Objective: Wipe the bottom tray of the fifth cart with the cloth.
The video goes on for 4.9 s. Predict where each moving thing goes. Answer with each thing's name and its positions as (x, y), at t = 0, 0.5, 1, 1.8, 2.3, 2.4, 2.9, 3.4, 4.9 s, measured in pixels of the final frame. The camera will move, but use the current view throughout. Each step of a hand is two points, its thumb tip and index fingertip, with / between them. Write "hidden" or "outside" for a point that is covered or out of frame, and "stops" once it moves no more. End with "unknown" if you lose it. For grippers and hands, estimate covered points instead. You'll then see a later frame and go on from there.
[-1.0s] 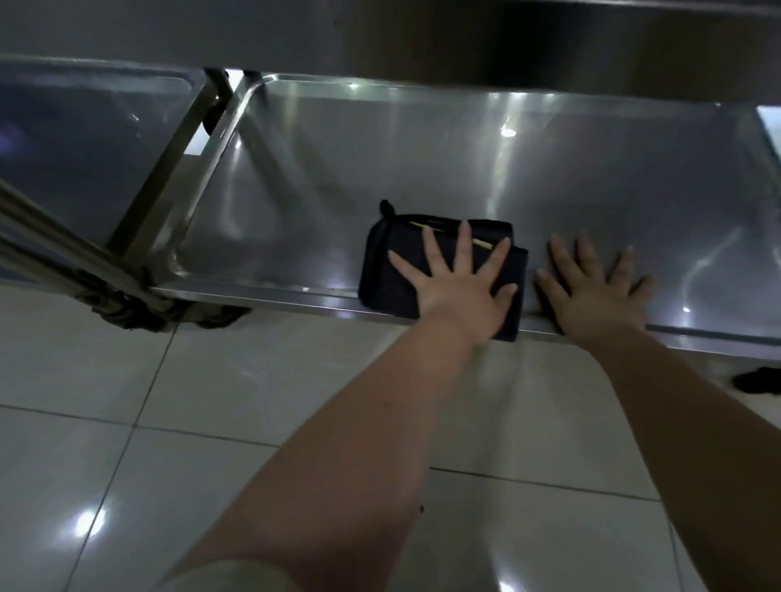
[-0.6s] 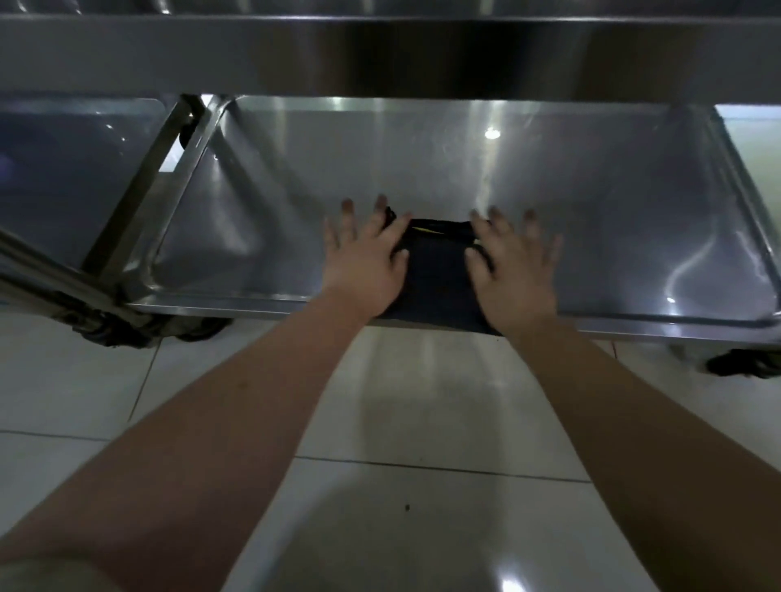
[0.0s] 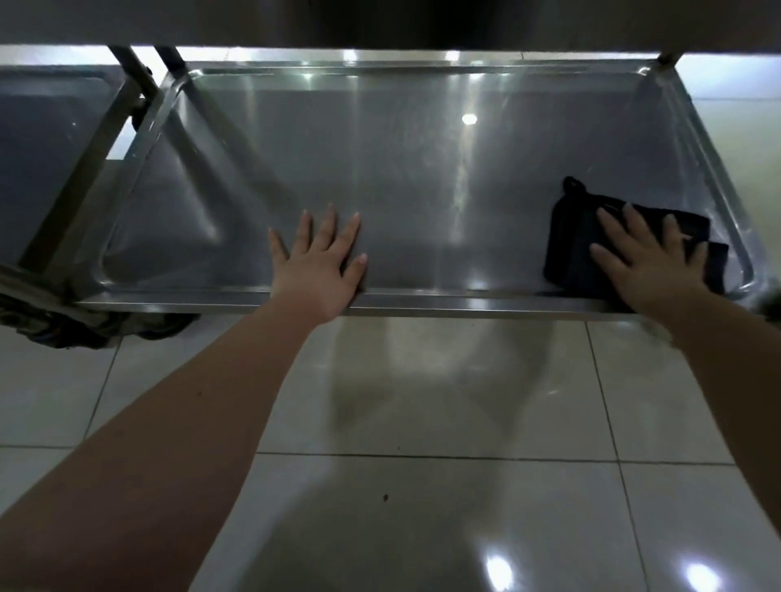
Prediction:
dark folded cloth with yellow trim: (632, 247) (455, 258) (620, 258) (429, 267) (363, 331) (271, 383) hidden hidden hidden
left hand: (361, 252)/(355, 211) (356, 252)/(355, 212) (362, 254)/(359, 214) (417, 318)/(425, 261) (292, 322)/(319, 298) (186, 353)/(210, 341) unknown
right hand: (589, 250)/(598, 212) (410, 266)/(414, 222) (565, 254)/(583, 217) (458, 310)/(446, 264) (420, 314)/(400, 277) (322, 316)/(328, 292) unknown

